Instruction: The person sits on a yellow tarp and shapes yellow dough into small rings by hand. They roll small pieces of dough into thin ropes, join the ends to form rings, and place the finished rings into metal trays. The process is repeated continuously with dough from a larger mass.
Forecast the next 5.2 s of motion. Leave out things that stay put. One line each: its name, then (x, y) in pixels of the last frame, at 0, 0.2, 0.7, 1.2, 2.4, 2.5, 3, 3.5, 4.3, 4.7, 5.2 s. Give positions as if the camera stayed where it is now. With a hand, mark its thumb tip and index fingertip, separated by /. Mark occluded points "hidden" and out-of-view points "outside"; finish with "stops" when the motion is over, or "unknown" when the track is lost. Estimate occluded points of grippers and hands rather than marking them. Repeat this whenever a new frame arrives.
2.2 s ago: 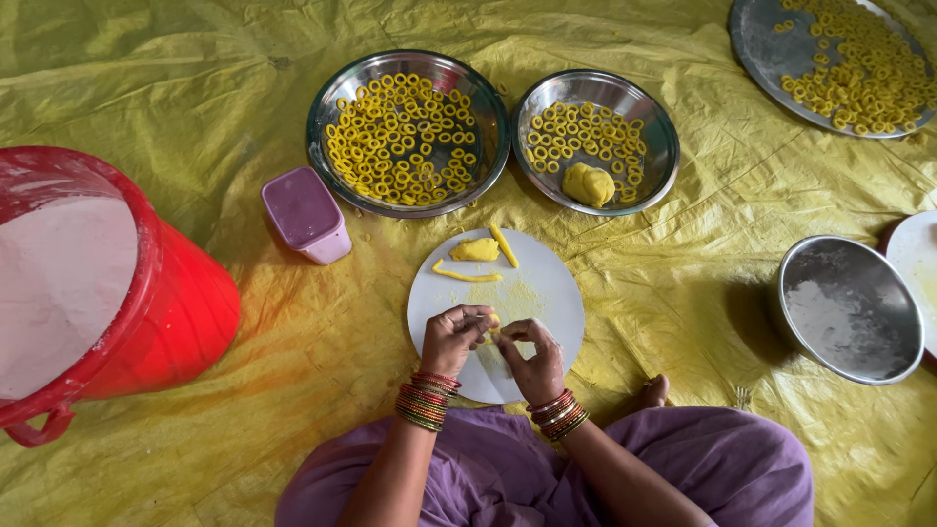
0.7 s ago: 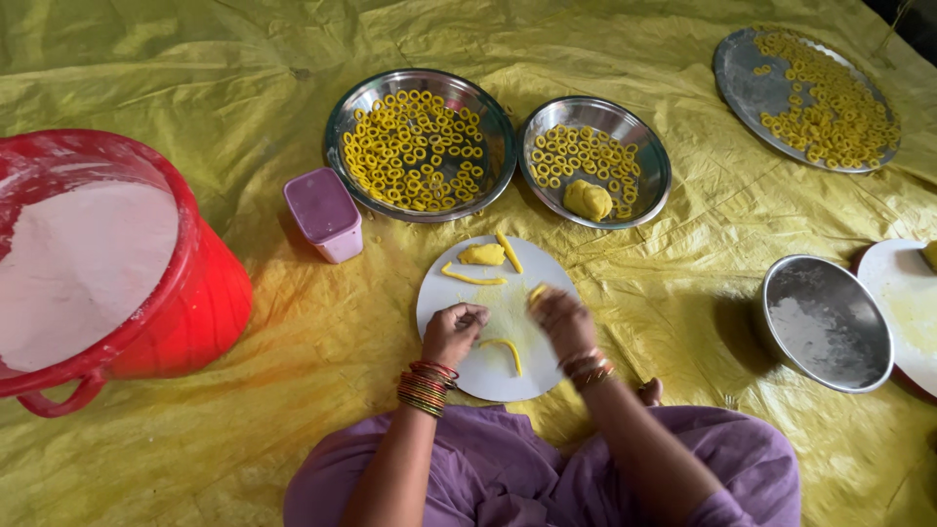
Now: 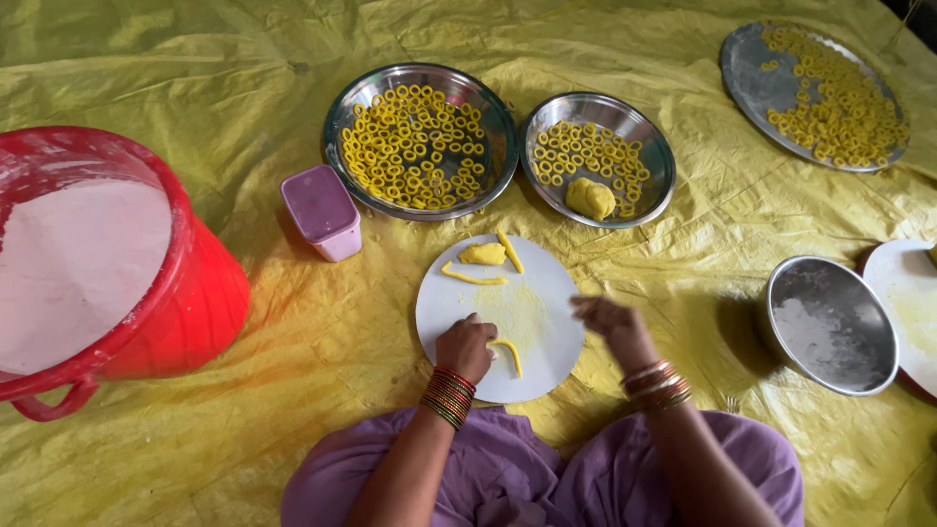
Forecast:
left hand: (494, 353)/(492, 339) (487, 345)/(494, 343) (502, 336)/(501, 322) (498, 343)/(495, 318) (505, 335)/(517, 308) (504, 336)/(517, 311) (505, 338)/(509, 320) (489, 323)/(494, 310) (500, 326)/(502, 315) stops
right hand: (587, 311)/(575, 303) (541, 348)/(540, 334) (508, 362)/(509, 347) (535, 318)/(530, 314) (517, 335)/(516, 314) (519, 335)/(515, 313) (529, 326)/(520, 309) (518, 335)/(521, 330) (509, 337)/(516, 323) (511, 331)/(514, 321) (514, 332)/(515, 321)

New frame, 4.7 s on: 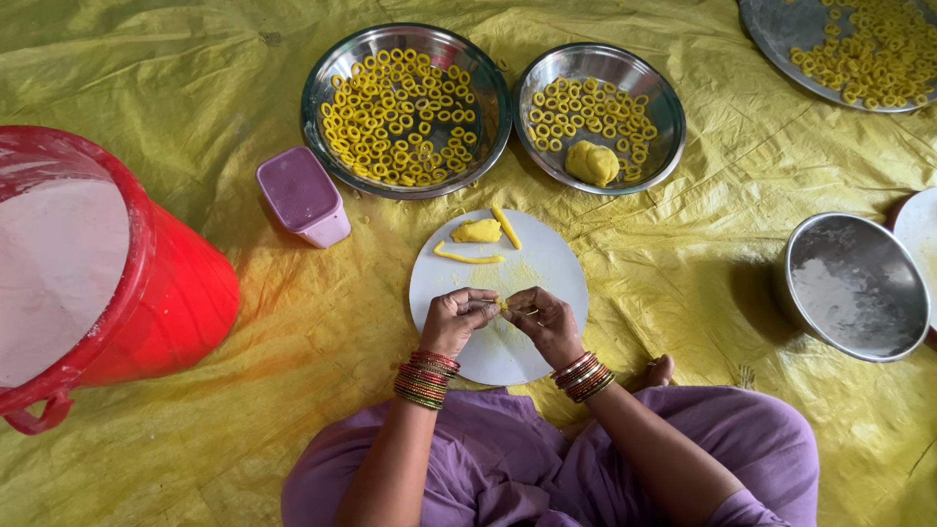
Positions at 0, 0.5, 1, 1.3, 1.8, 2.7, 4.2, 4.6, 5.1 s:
large yellow dough ball: (591, 162) (591, 162) (591, 162) (591, 162) (591, 162) (591, 162) (591, 162) (584, 162) (624, 131)
small yellow dough ring: (502, 305) (502, 305) (497, 303) (495, 305) (504, 309) (559, 254) hidden hidden hidden
left hand: (495, 311)/(497, 297) (498, 307)/(496, 300) (491, 305)/(493, 287) (497, 313)/(494, 291) (495, 311)/(493, 287) (486, 301)/(478, 288) (456, 327)/(411, 272) (454, 331)/(412, 268) (457, 326)/(414, 265)
right hand: (506, 316)/(509, 305) (510, 317)/(510, 305) (522, 303)/(517, 291) (523, 301)/(518, 288) (514, 310)/(505, 305) (577, 258)/(571, 256) (565, 218)/(576, 190) (585, 182)/(599, 143) (626, 130)/(639, 124)

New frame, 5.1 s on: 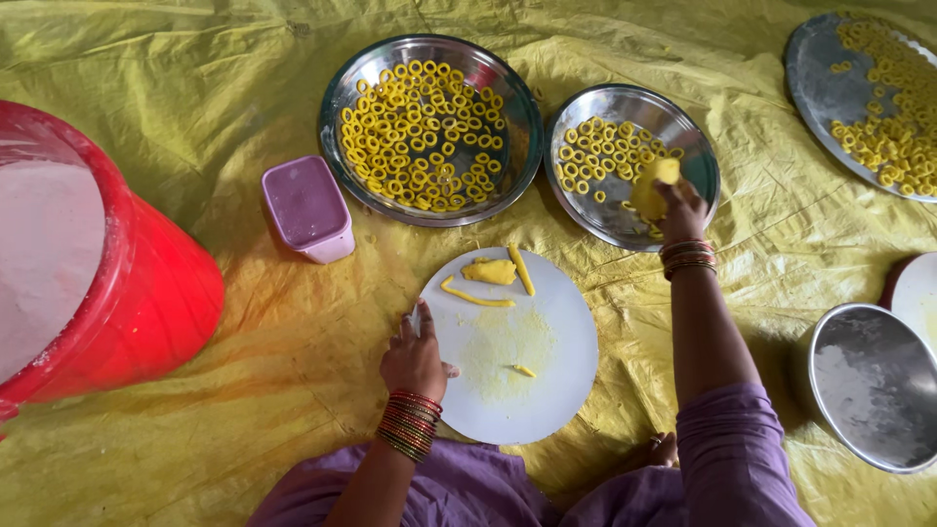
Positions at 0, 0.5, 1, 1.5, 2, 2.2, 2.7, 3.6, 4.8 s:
large yellow dough ball: (656, 186) (595, 202) stops
long yellow dough rope: (474, 300) (474, 300) (474, 300) (474, 300) (474, 300) (474, 300) (474, 300) (474, 300) (503, 328)
right hand: (659, 185)/(670, 179) (614, 198)/(613, 184) (640, 215)/(635, 213) (635, 218)/(636, 215) (639, 216)/(640, 215) (656, 203)/(656, 202) (635, 230)/(638, 225) (543, 333)/(537, 329) (524, 353)/(518, 331)

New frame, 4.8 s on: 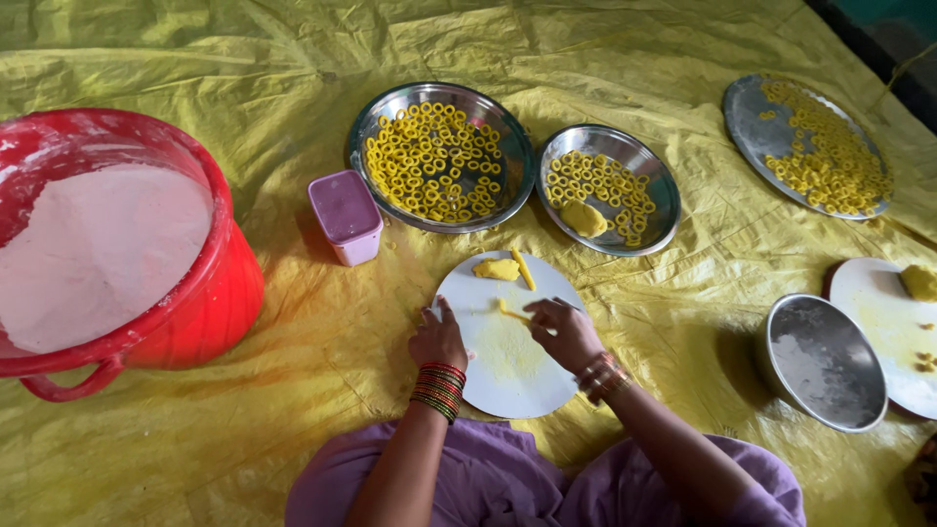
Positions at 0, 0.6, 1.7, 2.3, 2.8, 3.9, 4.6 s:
long yellow dough rope: (511, 312) (510, 344) hidden hidden (522, 352) hidden hidden
left hand: (470, 356)/(438, 297) (469, 338)/(434, 294) (436, 343)/(425, 318) (438, 337)/(426, 320) stops
right hand: (533, 329)/(526, 310) (513, 355)/(509, 339) (502, 306)/(550, 278) (517, 296)/(558, 273) (535, 360)/(529, 337) (498, 318)/(545, 288) (492, 324)/(537, 296)

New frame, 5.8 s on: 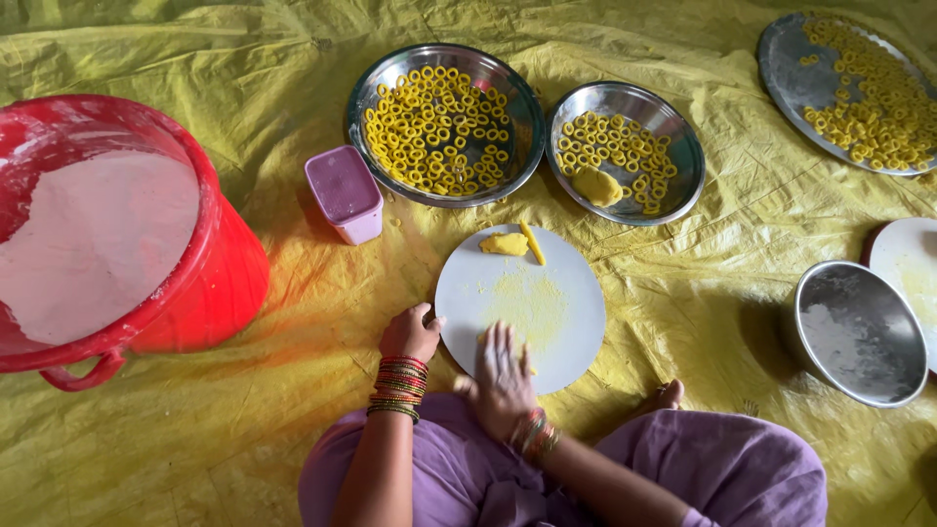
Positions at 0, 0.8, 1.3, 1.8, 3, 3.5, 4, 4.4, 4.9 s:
long yellow dough rope: hidden hidden hidden hidden hidden (519, 318) (521, 293) (513, 323) (513, 314)
left hand: (443, 317)/(425, 304) (440, 317)/(424, 304) (421, 306)/(411, 289) (422, 305)/(410, 288) stops
right hand: (454, 373)/(496, 321) (485, 291)/(537, 259) (464, 303)/(513, 271) (455, 318)/(500, 276) (485, 291)/(488, 285) (561, 330)/(564, 311) (513, 322)/(558, 284) (494, 368)/(539, 325) (491, 367)/(536, 322)

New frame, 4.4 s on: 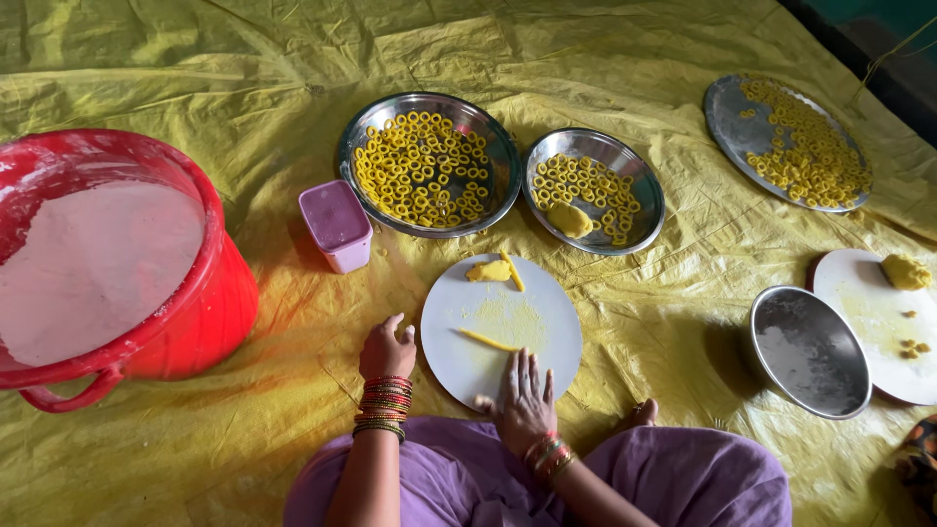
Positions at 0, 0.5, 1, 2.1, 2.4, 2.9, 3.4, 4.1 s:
long yellow dough rope: (495, 344) (495, 335) (490, 311) (508, 352) (497, 360) (491, 358) stops
right hand: (477, 389)/(519, 346) (475, 387)/(517, 343) (467, 318)/(513, 285) (442, 348)/(480, 307) (425, 373)/(464, 326) (417, 372)/(452, 322) (418, 374)/(448, 325) (422, 388)/(451, 338)

